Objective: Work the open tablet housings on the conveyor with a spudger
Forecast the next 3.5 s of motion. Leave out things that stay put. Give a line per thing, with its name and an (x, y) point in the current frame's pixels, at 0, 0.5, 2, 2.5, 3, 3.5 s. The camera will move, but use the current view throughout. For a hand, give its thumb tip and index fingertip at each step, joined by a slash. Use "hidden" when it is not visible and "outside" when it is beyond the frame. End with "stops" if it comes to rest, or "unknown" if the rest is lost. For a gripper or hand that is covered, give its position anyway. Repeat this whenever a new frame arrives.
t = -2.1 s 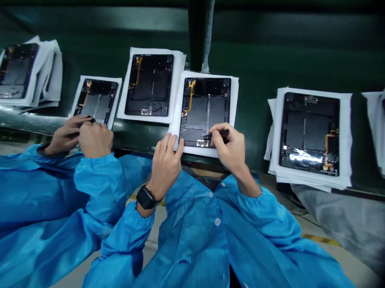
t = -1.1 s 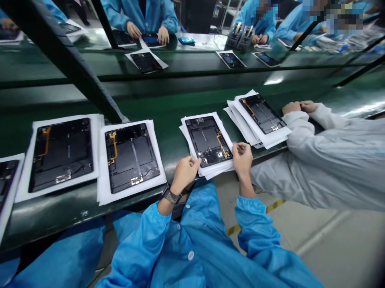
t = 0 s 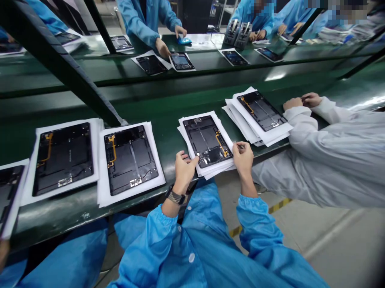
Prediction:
black spudger: (240, 147) (242, 149) hidden (241, 132) (236, 143) (241, 147)
left hand: (198, 156)/(187, 152) (206, 145)/(200, 152) (206, 89)/(201, 85) (193, 165)/(189, 157) (193, 159)/(193, 156) (195, 161)/(196, 162)
right hand: (234, 146)/(235, 144) (232, 146)/(236, 145) (219, 136)/(222, 130) (230, 133)/(236, 131) (228, 143)/(233, 141) (233, 146)/(237, 145)

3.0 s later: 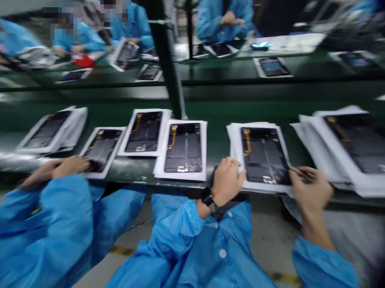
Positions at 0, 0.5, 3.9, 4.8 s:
black spudger: (304, 174) (311, 182) (320, 183) (324, 189)
stack of tablet housings and foam sheets: (262, 161) (261, 150) stops
left hand: (242, 172)/(242, 169) (242, 175)/(242, 176) (246, 172)/(246, 172) (253, 170)/(242, 170)
right hand: (290, 169)/(298, 170) (298, 176)/(304, 177) (300, 168)/(306, 170) (303, 182)/(317, 183)

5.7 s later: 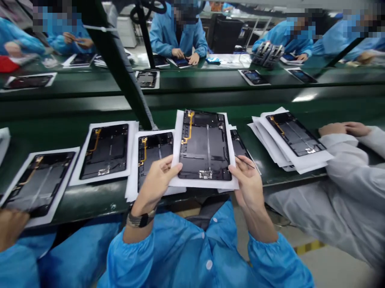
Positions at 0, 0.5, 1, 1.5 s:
black spudger: (245, 163) (191, 163) stops
open black tablet housing on a white foam sheet: (205, 146) (156, 157) stops
left hand: (186, 165)/(186, 159) (140, 180)/(141, 175) (139, 179)/(138, 176) (139, 180)/(139, 178)
right hand: (229, 165)/(240, 158) (178, 168)/(188, 160) stops

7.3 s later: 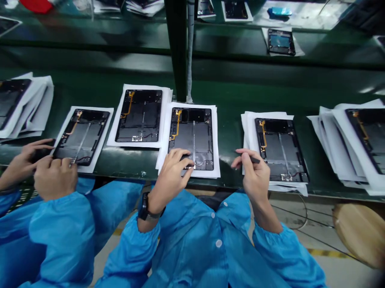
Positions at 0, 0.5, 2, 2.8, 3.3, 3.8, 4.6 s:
black spudger: (250, 158) (232, 161) (213, 162) (211, 160) (211, 160) (211, 159) (212, 156)
left hand: (191, 166)/(194, 166) (197, 162)/(198, 163) (193, 163)/(196, 164) (192, 164)/(190, 159) stops
right hand: (243, 151)/(236, 152) (229, 157)/(225, 161) (209, 161)/(206, 163) (207, 158)/(205, 162) (207, 158)/(204, 163) (207, 157)/(205, 162) (209, 155)/(207, 160)

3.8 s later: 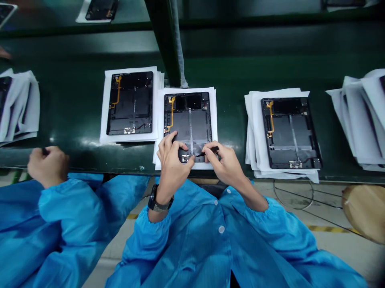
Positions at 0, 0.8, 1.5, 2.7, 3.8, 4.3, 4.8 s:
black spudger: (210, 150) (210, 147) (215, 144) (218, 145) (222, 152) (218, 146) (220, 145)
left hand: (190, 156)/(187, 151) (194, 154)/(188, 150) (195, 153)/(188, 149) (197, 152)/(189, 145) stops
right hand: (205, 149)/(203, 154) (207, 146)/(205, 151) (211, 141)/(210, 146) (213, 143)/(211, 148) (218, 149)/(212, 152) (214, 144)/(211, 149) (214, 144)/(212, 148)

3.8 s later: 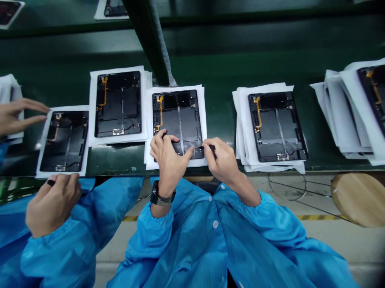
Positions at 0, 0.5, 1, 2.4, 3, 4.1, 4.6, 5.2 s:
black spudger: (211, 148) (206, 142) (208, 141) (213, 142) (187, 151) (179, 150) stops
left hand: (188, 148)/(178, 142) (187, 148)/(176, 140) (187, 149)/(176, 141) (183, 168)/(191, 154) (148, 163)/(151, 160) (151, 156)/(152, 153) stops
right hand: (206, 146)/(201, 148) (202, 141)/(200, 146) (202, 140)/(201, 145) (207, 141)/(205, 143) (179, 153)/(180, 156) (171, 150)/(171, 155) stops

